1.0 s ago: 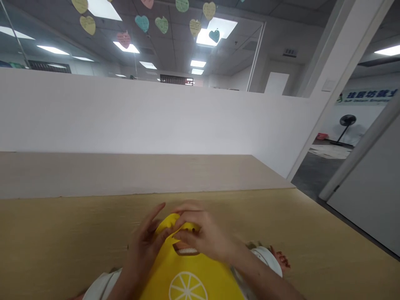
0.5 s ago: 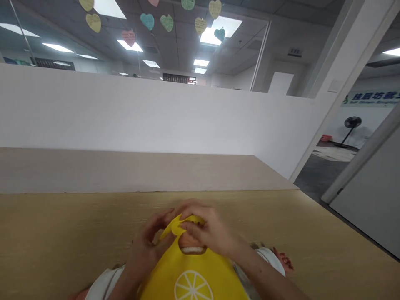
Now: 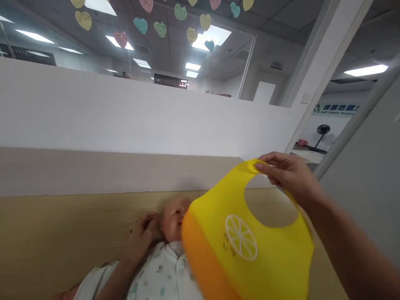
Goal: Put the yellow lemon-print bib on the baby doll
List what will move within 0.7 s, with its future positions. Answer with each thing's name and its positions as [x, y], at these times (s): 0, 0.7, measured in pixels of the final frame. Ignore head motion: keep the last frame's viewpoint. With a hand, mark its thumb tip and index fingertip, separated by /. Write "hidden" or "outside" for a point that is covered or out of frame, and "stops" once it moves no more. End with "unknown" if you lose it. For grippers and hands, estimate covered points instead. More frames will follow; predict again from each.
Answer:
yellow lemon-print bib: [245, 242] [255, 193]
left hand: [157, 220]/[158, 217] [159, 227]/[166, 223]
right hand: [255, 167]/[257, 167] [275, 157]/[280, 158]

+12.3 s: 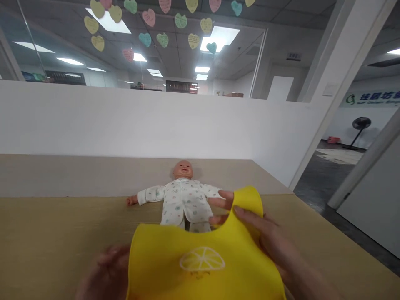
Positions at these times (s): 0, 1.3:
yellow lemon-print bib: [204, 265] [183, 196]
right hand: [233, 206]/[219, 192] [194, 172]/[194, 173]

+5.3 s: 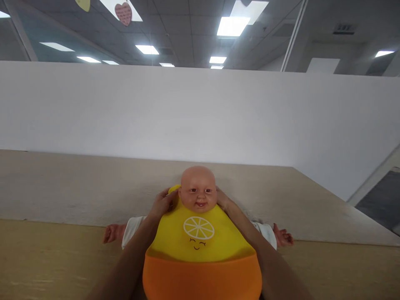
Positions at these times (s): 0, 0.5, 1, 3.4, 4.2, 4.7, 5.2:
baby doll in white pajamas: [199, 254] [199, 254] [199, 253] [199, 259] [201, 265] stops
left hand: [181, 190]/[177, 194] [181, 190]/[178, 192] [180, 193]/[181, 193] [181, 195]/[179, 200] [182, 200]/[170, 208] [177, 198]/[174, 198] [184, 196]/[184, 191]

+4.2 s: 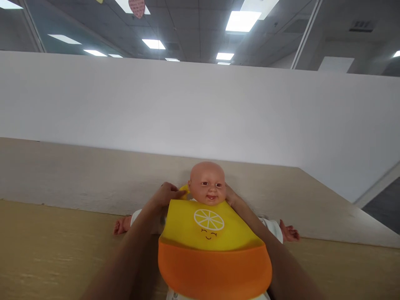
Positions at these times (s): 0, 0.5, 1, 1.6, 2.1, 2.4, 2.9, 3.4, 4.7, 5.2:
yellow lemon-print bib: [211, 242] [210, 242] [209, 240] [205, 240] [201, 235] [201, 231] [202, 230] [202, 226] [209, 218] [206, 226]
left hand: [190, 193]/[178, 200] [186, 191]/[183, 190] [192, 189]/[191, 185] [197, 183]/[194, 183] [191, 183]/[190, 187] [188, 187]/[188, 191] [184, 187]/[185, 193] [184, 191]/[183, 189] [177, 195]/[176, 188] [143, 236]/[150, 222]

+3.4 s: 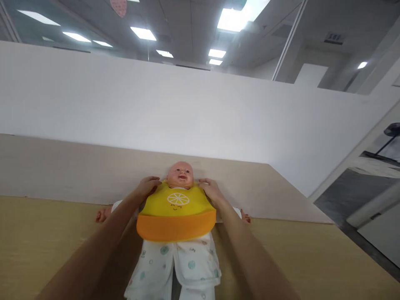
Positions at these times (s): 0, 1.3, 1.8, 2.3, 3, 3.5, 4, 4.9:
yellow lemon-print bib: [177, 211] [181, 203] [178, 209] stops
left hand: [165, 183]/[165, 182] [156, 185]/[157, 181] [126, 219]/[133, 209] [123, 221]/[127, 211] [132, 281]/[136, 272] [129, 270]/[136, 261] [122, 274]/[133, 264] unknown
right hand: [199, 186]/[197, 182] [202, 188]/[202, 186] [228, 219]/[226, 211] [232, 223]/[231, 209] [210, 291]/[205, 253] [212, 285]/[207, 254] [211, 277]/[212, 257] [210, 272]/[213, 255]

